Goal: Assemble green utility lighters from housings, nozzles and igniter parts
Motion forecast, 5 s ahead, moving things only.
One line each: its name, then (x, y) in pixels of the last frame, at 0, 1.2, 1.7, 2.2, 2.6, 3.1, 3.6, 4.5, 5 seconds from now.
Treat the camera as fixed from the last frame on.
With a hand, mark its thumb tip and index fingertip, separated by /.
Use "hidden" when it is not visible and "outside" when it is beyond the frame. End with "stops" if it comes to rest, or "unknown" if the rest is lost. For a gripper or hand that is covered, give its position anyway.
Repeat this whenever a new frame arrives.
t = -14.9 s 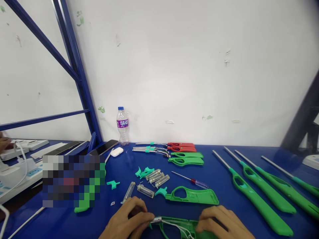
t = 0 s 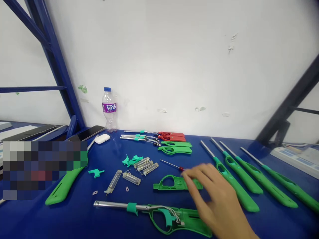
clear plastic fuel tank: (151, 169) (151, 169) (151, 174) (153, 172) (153, 164) (149, 168) (145, 172) (139, 179) (138, 180)
small white valve lever: (127, 189) (127, 189) (130, 181) (134, 173) (136, 167) (140, 169) (139, 172) hidden hidden
right hand: (187, 175)/(183, 176) (164, 161)/(165, 161) (155, 173)/(152, 172) (155, 172)/(155, 171) (157, 165)/(151, 165) (159, 168)/(148, 172) (163, 170)/(145, 171) (153, 172)/(141, 171) (151, 173)/(142, 173)

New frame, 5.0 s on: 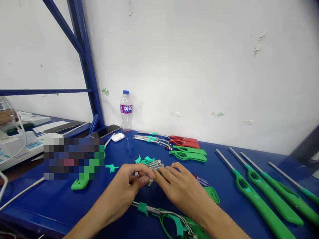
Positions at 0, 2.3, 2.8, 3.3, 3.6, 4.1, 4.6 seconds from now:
open green lighter housing with metal nozzle: (181, 226) (183, 232) (183, 231) (183, 231) (183, 229) (183, 230) (188, 231)
clear plastic fuel tank: (151, 180) (206, 223) (200, 230) (201, 228) (200, 234) outside (204, 238)
small white valve lever: hidden (199, 220) (194, 230) (196, 228) (195, 236) outside outside
left hand: (153, 176)/(153, 181) (165, 216)/(175, 225) (166, 213)/(177, 216) (164, 210)/(172, 224) (165, 209)/(168, 222) (163, 211)/(164, 226) (175, 207)/(184, 205)
right hand: (164, 176)/(154, 174) (202, 220)/(195, 226) (202, 221)/(194, 229) (206, 217)/(193, 223) (206, 214)/(193, 223) (210, 217)/(195, 227) (191, 207)/(195, 228)

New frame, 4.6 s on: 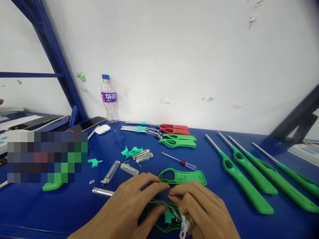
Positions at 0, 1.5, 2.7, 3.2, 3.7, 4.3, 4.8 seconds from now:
clear plastic fuel tank: (188, 225) (180, 198) (177, 202) (175, 204) (176, 203) (180, 195) (179, 198)
small white valve lever: (183, 228) (175, 198) (173, 201) (171, 204) (171, 203) (172, 194) (172, 197)
left hand: (160, 197)/(169, 194) (161, 194)/(173, 199) (161, 194)/(173, 200) (161, 197)/(172, 204) (162, 195)/(172, 202) (156, 189)/(167, 195) (157, 191)/(168, 200)
right hand: (176, 196)/(180, 215) (189, 197)/(178, 196) (178, 198)/(177, 210) (178, 200)/(178, 212) (175, 198)/(175, 209) (183, 196)/(174, 186) (185, 200)/(174, 190)

